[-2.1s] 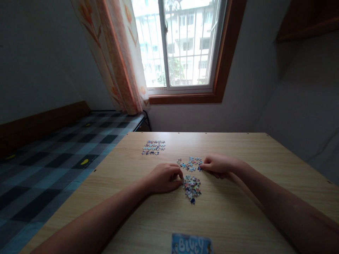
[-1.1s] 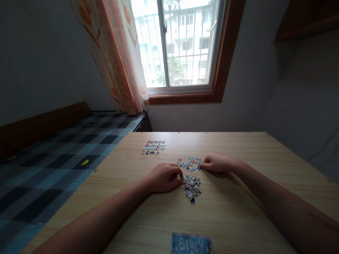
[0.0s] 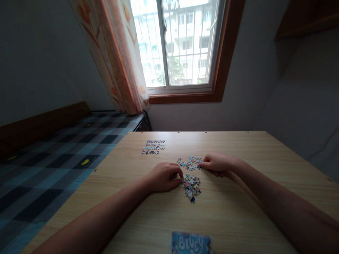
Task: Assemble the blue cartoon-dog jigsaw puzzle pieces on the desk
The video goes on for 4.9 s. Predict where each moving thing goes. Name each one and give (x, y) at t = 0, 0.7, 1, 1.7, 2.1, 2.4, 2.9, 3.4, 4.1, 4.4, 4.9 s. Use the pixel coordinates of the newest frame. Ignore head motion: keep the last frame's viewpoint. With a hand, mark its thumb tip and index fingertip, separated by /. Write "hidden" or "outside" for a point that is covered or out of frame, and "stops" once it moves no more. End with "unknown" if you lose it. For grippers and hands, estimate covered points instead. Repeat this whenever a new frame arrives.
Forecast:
yellowish puzzle piece: hidden hidden (184, 180) (182, 179) (180, 177) (177, 183) (177, 183) (177, 183) (177, 183) (176, 181) (176, 169)
pale multicolored puzzle piece: hidden hidden hidden hidden hidden (185, 176) (185, 176) (183, 174) (180, 168) hidden hidden
left hand: (180, 182)/(182, 180) (180, 181)/(182, 180) (180, 181)/(182, 180) (178, 179)/(179, 180) (176, 176)/(177, 178) (176, 174)/(176, 176) (181, 179)/(186, 173) (181, 175)/(181, 175) (178, 171)/(178, 173) (174, 185)/(178, 182) (173, 175)/(173, 174)

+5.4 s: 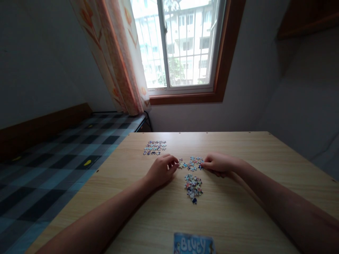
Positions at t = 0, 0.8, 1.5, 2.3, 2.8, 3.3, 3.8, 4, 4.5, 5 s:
left hand: (176, 165)/(178, 166) (185, 181)/(189, 179) (185, 179)/(186, 179) (185, 178)/(187, 178) (184, 177)/(187, 178) (184, 180)/(188, 177) (184, 178)/(187, 178) (184, 176)/(186, 176) (182, 179)/(185, 179) (180, 175)/(182, 178)

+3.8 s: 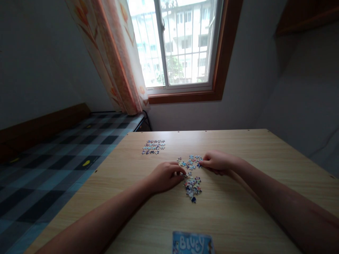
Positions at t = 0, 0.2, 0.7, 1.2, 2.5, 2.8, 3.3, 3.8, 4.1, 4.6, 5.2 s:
gray-blue puzzle piece: hidden hidden (184, 177) (180, 174) (161, 161) (163, 160) (164, 157) (165, 157) (165, 156) (168, 154) (170, 155)
left hand: (183, 177)/(186, 177) (183, 175)/(185, 175) (180, 178)/(184, 178) (179, 174)/(181, 177) (153, 167)/(157, 163) (163, 165)/(161, 167) (168, 166)/(167, 166) (168, 165)/(165, 165) (168, 165)/(166, 161) (169, 165)/(168, 158) (170, 164)/(171, 160)

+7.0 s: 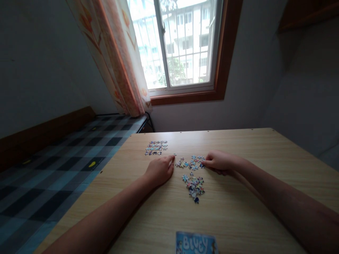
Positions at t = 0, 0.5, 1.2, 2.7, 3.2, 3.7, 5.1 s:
gray-blue puzzle piece: (174, 155) (174, 155) (174, 154) (165, 161) (164, 157) (163, 153) (164, 153)
left hand: (172, 164)/(174, 158) (172, 164)/(174, 158) (172, 164)/(174, 158) (162, 164)/(160, 168) (166, 166)/(164, 167) (165, 161)/(164, 157) (181, 180)/(184, 179)
right hand: (199, 164)/(214, 170) (199, 164)/(214, 170) (199, 164)/(214, 170) (199, 164)/(214, 171) (210, 146)/(218, 155) (209, 147)/(216, 156) (198, 167)/(192, 169)

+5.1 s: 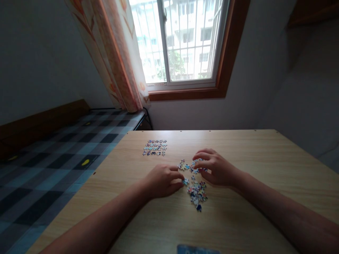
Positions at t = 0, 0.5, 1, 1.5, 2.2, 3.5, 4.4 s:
light blue puzzle piece: (185, 181) (185, 179) (184, 178) (182, 175) hidden hidden hidden
light blue puzzle piece: (186, 183) (186, 183) (186, 183) (186, 183) (185, 180) (186, 176) hidden
left hand: (182, 184)/(185, 183) (182, 180)/(185, 182) (180, 178)/(183, 180) (178, 176)/(179, 175) (177, 180)/(186, 181) (177, 180)/(187, 176) (187, 183)/(187, 182)
right hand: (200, 170)/(194, 172) (200, 177)/(187, 179) (202, 179)/(187, 184) (204, 167)/(197, 172) (206, 174)/(192, 178) (198, 188)/(196, 185) (188, 176)/(191, 179)

